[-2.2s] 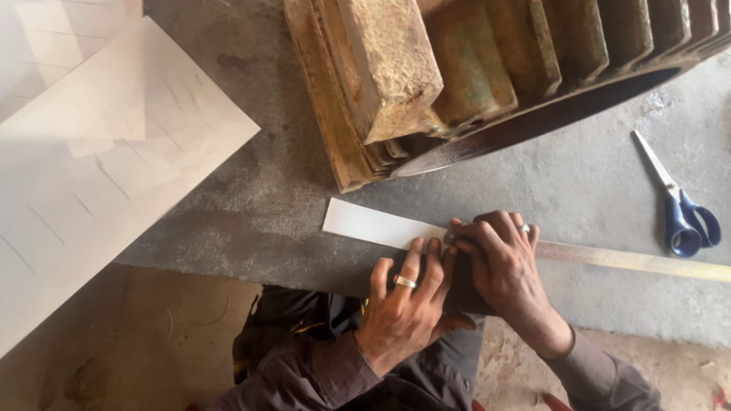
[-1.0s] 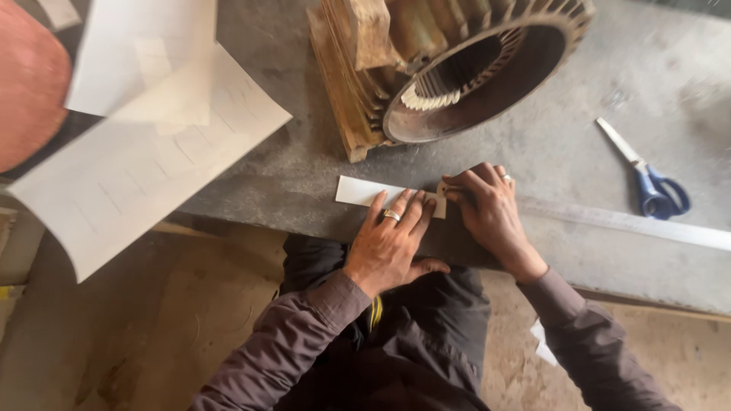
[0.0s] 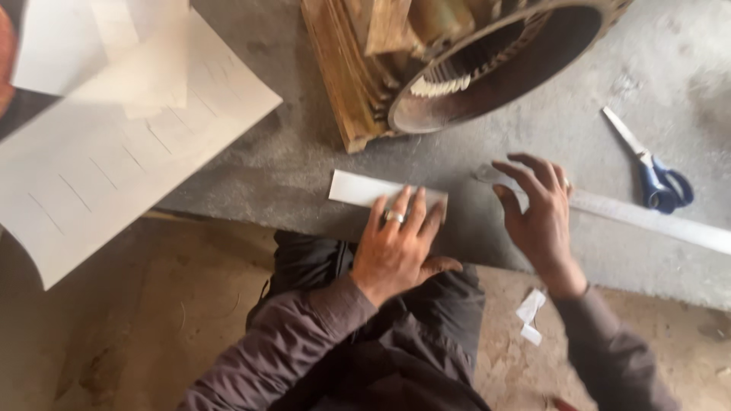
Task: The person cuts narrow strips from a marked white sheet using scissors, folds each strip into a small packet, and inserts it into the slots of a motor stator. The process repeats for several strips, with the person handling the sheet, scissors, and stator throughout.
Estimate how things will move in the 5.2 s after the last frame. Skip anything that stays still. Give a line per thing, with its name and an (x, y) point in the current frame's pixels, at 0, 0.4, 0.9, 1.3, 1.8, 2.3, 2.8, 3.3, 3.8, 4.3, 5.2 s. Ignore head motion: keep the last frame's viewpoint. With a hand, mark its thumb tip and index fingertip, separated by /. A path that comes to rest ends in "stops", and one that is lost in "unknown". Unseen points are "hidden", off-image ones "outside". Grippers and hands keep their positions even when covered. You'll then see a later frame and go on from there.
narrow white paper strip: (386, 192) (394, 204) (382, 225) (467, 325) (454, 314) (455, 245) (468, 257) (547, 175) (538, 162) (491, 116) (490, 113)
left hand: (452, 269)/(434, 202) (440, 249)/(432, 245) (439, 269)/(432, 256) (450, 267)/(451, 260) (387, 234)/(399, 235) (436, 265)/(444, 221) (428, 254)/(432, 234) (393, 186)/(392, 169) (402, 193)/(398, 175) (403, 198)/(395, 179) (405, 201)/(398, 180)
right hand: (499, 188)/(499, 166) (473, 241)/(475, 219) (440, 263)/(447, 230) (486, 264)/(471, 260) (466, 267)/(458, 271) (443, 267)/(449, 251) (438, 261)/(461, 226) (483, 102)/(491, 89) (484, 89)/(484, 90) (477, 105)/(490, 91) (477, 113)/(479, 93)

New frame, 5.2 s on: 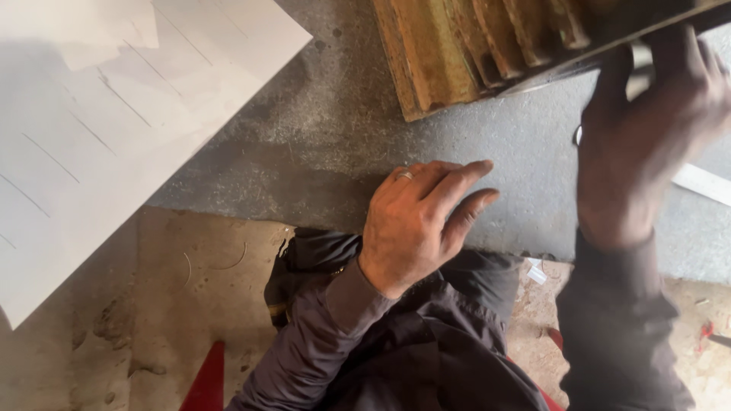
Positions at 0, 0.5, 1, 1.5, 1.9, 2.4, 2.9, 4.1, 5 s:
narrow white paper strip: (640, 69) (628, 55) (637, 56) (640, 36) (622, 32) hidden hidden hidden hidden
right hand: (613, 65)/(628, 32) (606, 52)/(629, 18) (604, 48)/(647, 23) (616, 46)/(645, 25) (631, 51)/(640, 50) (638, 20)/(642, 19) (643, 22)/(655, 18) (643, 19)/(648, 7) (639, 22)/(650, 1)

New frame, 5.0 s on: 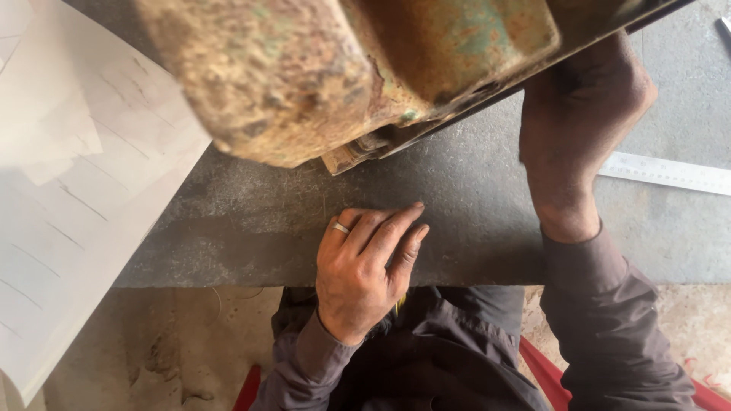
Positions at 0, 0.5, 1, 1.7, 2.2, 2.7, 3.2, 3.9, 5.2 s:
white sheet with pencil marks: (74, 188) (74, 188) (74, 188) (74, 188) (74, 188) (74, 188) (74, 188) (59, 202) (75, 221)
blue-handled scissors: outside outside outside outside outside outside outside outside (719, 265)
left hand: (425, 231)/(417, 208) (424, 228)/(416, 206) (420, 223)/(414, 202) (420, 226)/(409, 204) (424, 228)/(413, 205) (422, 226)/(412, 205) (418, 251)/(416, 229) (47, 326)/(117, 282) (131, 313)/(153, 307)
right hand: (544, 43)/(544, 24) (548, 46)/(553, 25) (535, 28)/(522, 26) (560, 68)/(553, 65) (570, 94)/(560, 95) (554, 55)/(561, 44) (503, 240)/(509, 233) outside (664, 284)/(711, 237)

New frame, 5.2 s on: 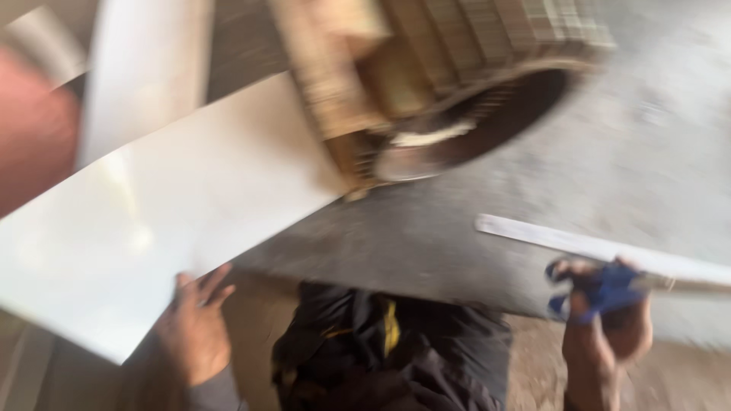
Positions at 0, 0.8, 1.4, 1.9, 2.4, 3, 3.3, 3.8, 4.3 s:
white sheet with pencil marks: (171, 211) (338, 222) (317, 230) (274, 247) (273, 240) (271, 233) stops
blue-handled scissors: (617, 288) (537, 243) (583, 246) (433, 367) (418, 318) (414, 313) stops
left hand: (184, 282)/(200, 283) (174, 283)/(204, 218) (405, 279)/(416, 267) (374, 313)/(385, 283) (363, 285)/(383, 277) (360, 285)/(380, 274) (358, 285)/(377, 275) (359, 283)/(382, 274) (358, 279)/(385, 273)
right hand: (577, 298)/(610, 267) (479, 291)/(494, 257) (528, 282)/(552, 230) outside/(425, 345) (416, 375)/(409, 303) (409, 369)/(405, 299) stops

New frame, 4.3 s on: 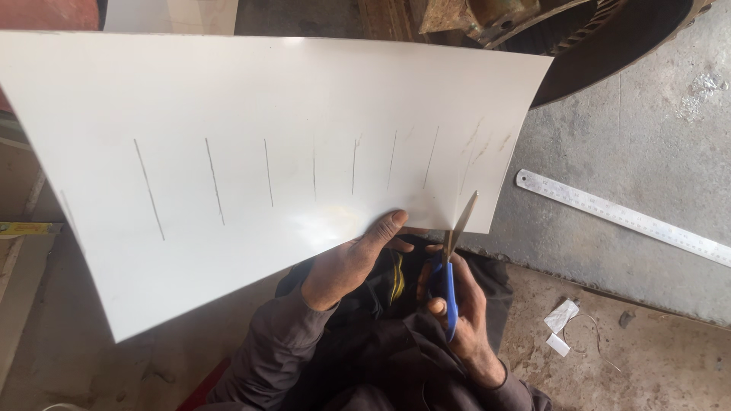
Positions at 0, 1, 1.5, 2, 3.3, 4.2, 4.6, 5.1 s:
white sheet with pencil marks: (297, 162) (290, 168) (299, 183) (295, 189) (303, 198) (299, 218) (303, 222) (227, 181)
blue-handled scissors: (449, 253) (447, 246) (462, 243) (460, 241) (470, 238) (475, 236) (481, 220) (560, 206)
left hand: (393, 215)/(417, 215) (390, 218)/(415, 214) (403, 225)/(427, 224) (405, 226)/(430, 224) (402, 245)/(420, 239) (407, 252)/(425, 249) (411, 259)/(422, 249) (349, 232)/(370, 244)
right hand: (432, 304)/(430, 250) (421, 296)/(429, 253) (437, 291)/(440, 244) (433, 288)/(438, 244) (439, 277)/(460, 242) (446, 270)/(457, 245) (453, 259)/(463, 239) (528, 250)/(544, 226)

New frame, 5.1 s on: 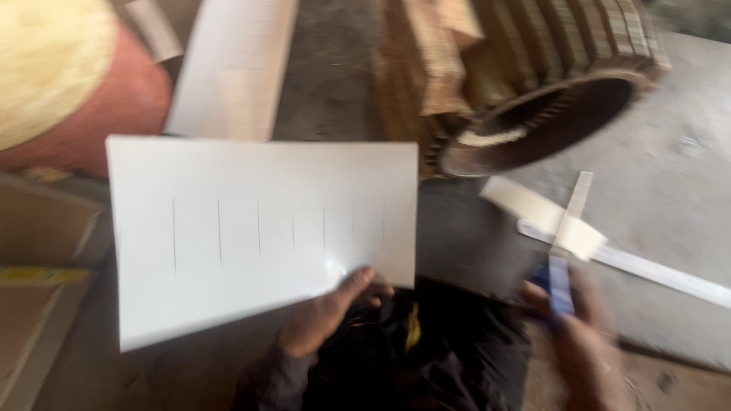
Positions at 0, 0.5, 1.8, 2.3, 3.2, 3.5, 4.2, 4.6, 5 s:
white sheet with pencil marks: (263, 228) (253, 148) stops
blue-handled scissors: (561, 251) (689, 236) stops
narrow white paper strip: (541, 217) (541, 217) (479, 271) (475, 266) (481, 285) (501, 282) (491, 292) stops
left hand: (367, 274)/(386, 287) (330, 264)/(346, 268) (449, 262)/(479, 271) (462, 277)/(481, 261) (463, 303)/(483, 268) (465, 273)/(471, 241) (497, 289)/(494, 268) (489, 276)/(487, 260) (490, 280)/(490, 261)
right hand: (537, 294)/(551, 271) (680, 268)/(686, 226) (496, 287)/(495, 283) (513, 283)/(519, 268) (501, 273)/(496, 260) (529, 270)/(526, 260) (511, 281)/(511, 279) (504, 283)/(505, 268) (508, 278)/(508, 267)

